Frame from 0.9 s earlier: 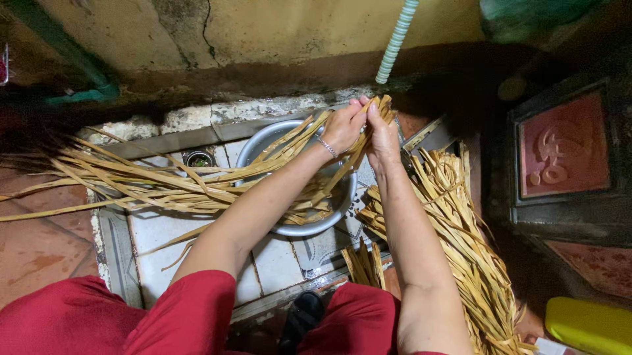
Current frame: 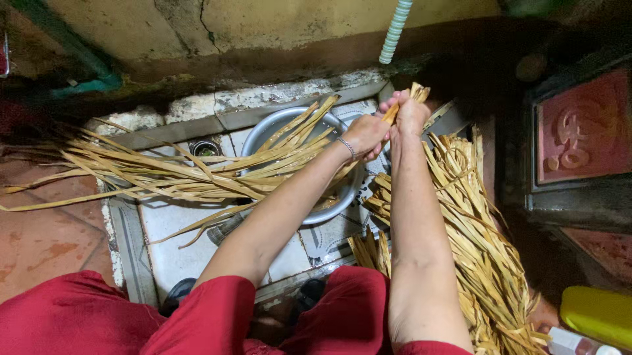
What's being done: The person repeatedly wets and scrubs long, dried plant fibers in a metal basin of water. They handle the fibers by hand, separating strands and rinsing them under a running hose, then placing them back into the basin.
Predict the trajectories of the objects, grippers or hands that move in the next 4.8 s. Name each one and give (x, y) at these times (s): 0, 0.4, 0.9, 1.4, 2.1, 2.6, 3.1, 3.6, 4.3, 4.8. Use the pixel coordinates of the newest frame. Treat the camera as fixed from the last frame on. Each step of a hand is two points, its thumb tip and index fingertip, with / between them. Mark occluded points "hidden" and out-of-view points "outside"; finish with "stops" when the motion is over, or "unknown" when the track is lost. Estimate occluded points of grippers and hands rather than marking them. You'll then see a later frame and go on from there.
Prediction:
bunch of long dried plant fibers: (351, 168) (357, 164) (373, 188) (385, 196) (380, 204) (382, 182) (360, 191) (354, 166) (346, 173) (347, 172)
left hand: (390, 125)/(386, 140) (389, 155)/(380, 162) (364, 199)/(356, 200) (326, 222)/(322, 218) (238, 217)/(235, 215) (274, 181)/(275, 177) (301, 144)/(299, 145) (317, 162)/(312, 150) (370, 125)/(367, 124) (373, 165)/(370, 166)
right hand: (405, 86)/(400, 91) (429, 98)/(427, 98) (484, 136)/(486, 136) (528, 165)/(516, 162) (551, 181)/(541, 178) (478, 114)/(480, 116) (379, 126)/(367, 138) (391, 95)/(386, 91) (387, 89)/(381, 93) (431, 96)/(427, 98)

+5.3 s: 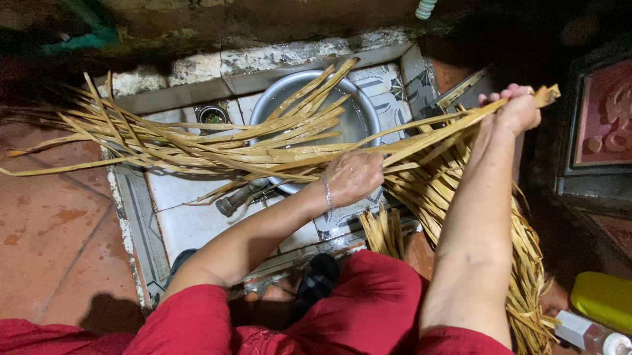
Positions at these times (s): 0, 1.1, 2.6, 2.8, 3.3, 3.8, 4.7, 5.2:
bunch of long dried plant fibers: (390, 156) (408, 183) (378, 116) (298, 102) (275, 136) (269, 140) (323, 110) (351, 115)
left hand: (378, 170)/(371, 170) (317, 212)/(310, 212) (275, 132)/(272, 125) (266, 118)/(258, 102) (292, 157)/(293, 153) (285, 146)/(296, 134) (382, 68)/(377, 54) unknown
right hand: (508, 94)/(512, 93) (583, 156)/(584, 156) unknown

